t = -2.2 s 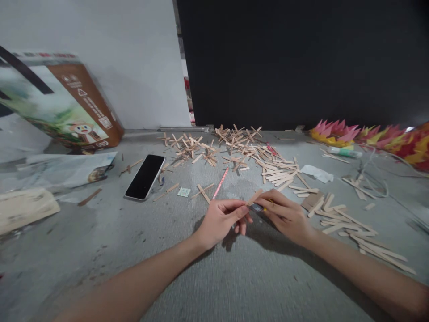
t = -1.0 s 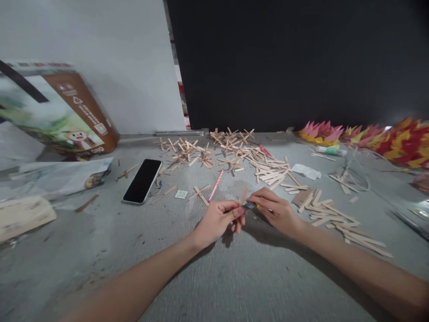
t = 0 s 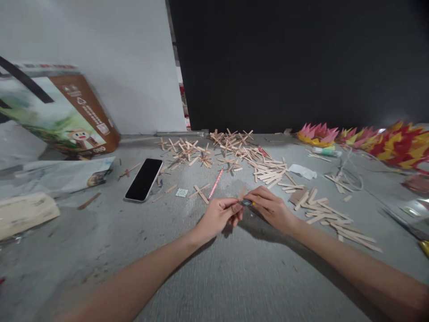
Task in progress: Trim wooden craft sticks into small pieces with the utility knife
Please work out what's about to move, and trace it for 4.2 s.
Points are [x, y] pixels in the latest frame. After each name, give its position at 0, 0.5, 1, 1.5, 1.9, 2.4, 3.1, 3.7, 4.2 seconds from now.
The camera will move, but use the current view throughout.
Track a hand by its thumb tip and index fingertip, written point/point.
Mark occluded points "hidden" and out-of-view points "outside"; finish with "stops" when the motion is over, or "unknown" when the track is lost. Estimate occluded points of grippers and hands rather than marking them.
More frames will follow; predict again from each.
wooden craft stick: [241, 197] [240, 197] [243, 197] [242, 198] [242, 197] [241, 193] [236, 189] [242, 194] [243, 195]
left hand: [244, 203]/[241, 220] [244, 203]/[240, 220] [245, 205]/[241, 222] [244, 204]/[240, 221] [244, 205]/[242, 219] [243, 201]/[243, 213] [241, 198]/[239, 207] [244, 202]/[242, 219] [245, 203]/[242, 219]

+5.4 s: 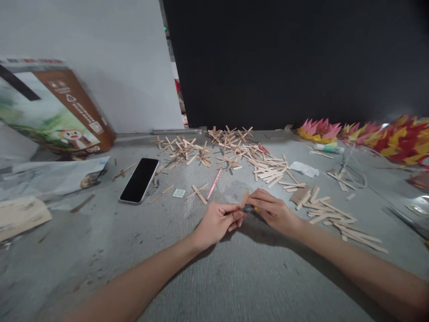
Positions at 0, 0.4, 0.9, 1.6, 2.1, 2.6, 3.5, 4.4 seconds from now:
wooden craft stick: [244, 200] [243, 199] [244, 199] [244, 199] [246, 200] [244, 197] [238, 192] [238, 191]
left hand: [246, 210]/[239, 227] [245, 208]/[239, 226] [246, 209]/[238, 227] [246, 210]/[237, 226] [247, 212]/[236, 228] [245, 206]/[241, 221] [240, 201]/[237, 204] [242, 202]/[234, 207]

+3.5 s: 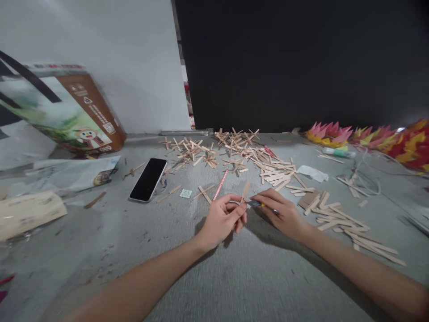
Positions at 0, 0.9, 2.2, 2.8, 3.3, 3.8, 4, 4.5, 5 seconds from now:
wooden craft stick: [245, 194] [245, 194] [248, 196] [247, 198] [249, 199] stops
left hand: [248, 203]/[244, 206] [249, 204]/[240, 209] [250, 205]/[249, 213] [251, 209]/[246, 224] [252, 209]/[247, 227] stops

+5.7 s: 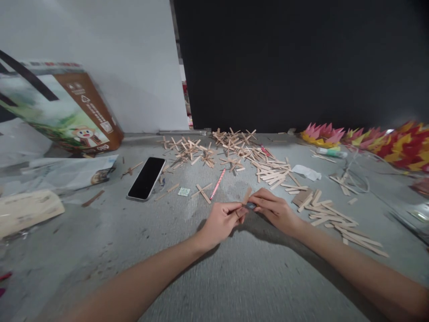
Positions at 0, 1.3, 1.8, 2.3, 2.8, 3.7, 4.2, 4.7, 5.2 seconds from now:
wooden craft stick: [246, 198] [244, 195] [240, 191] [242, 194] [245, 196] [249, 201] stops
left hand: [250, 207]/[241, 225] [247, 203]/[244, 221] [244, 200]/[244, 204] [245, 201]/[243, 209] [247, 204]/[242, 217] [246, 210]/[244, 222] [248, 210]/[241, 224] stops

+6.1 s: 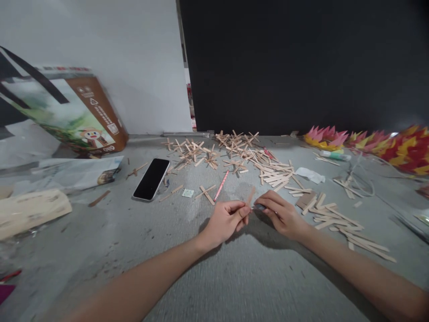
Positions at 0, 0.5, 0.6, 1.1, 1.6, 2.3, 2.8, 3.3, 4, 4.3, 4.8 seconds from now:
wooden craft stick: [250, 199] [254, 199] [254, 199] [253, 202] [252, 202] [251, 200] [240, 190] stops
left hand: [252, 207]/[246, 223] [255, 210]/[249, 224] [256, 210]/[249, 225] [256, 212]/[247, 229] [255, 212]/[246, 229] [255, 211]/[245, 226] [243, 197]/[244, 206] [244, 197]/[241, 199] [245, 198]/[239, 201] stops
right hand: [264, 209]/[255, 205] [262, 210]/[250, 203] [262, 210]/[250, 203] [261, 211]/[249, 207] [261, 211]/[248, 206] [259, 211]/[248, 204] [261, 203]/[251, 195] [259, 209]/[249, 203] stops

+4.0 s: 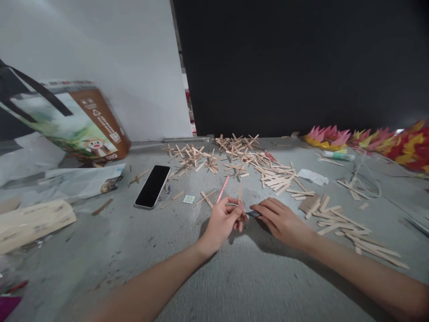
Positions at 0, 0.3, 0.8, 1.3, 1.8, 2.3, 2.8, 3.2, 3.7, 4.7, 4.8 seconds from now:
utility knife with yellow slider: [261, 216] [262, 215] [261, 216] [261, 217] [261, 225] [262, 224] [268, 218] [274, 213] [272, 208] [264, 216] [264, 216]
wooden craft stick: [240, 198] [240, 198] [239, 197] [243, 202] [243, 204] [240, 203] [248, 214] [254, 210] [247, 206] [256, 207] [256, 207]
left hand: [245, 203]/[240, 207] [246, 204]/[240, 207] [244, 203]/[238, 207] [248, 208]/[245, 197] [247, 211]/[243, 192] [247, 211]/[242, 192] [243, 204]/[237, 207] [247, 205]/[248, 214] [248, 206]/[247, 212] [252, 212]/[252, 215] [252, 212]/[252, 216]
right hand: [261, 216]/[251, 210] [261, 217]/[251, 211] [260, 217]/[251, 212] [261, 217]/[251, 212] [262, 223]/[249, 220] [262, 223]/[250, 219] [258, 222]/[255, 216] [266, 212]/[261, 211] [268, 217]/[260, 200] [262, 217]/[249, 207] [261, 216]/[249, 206]

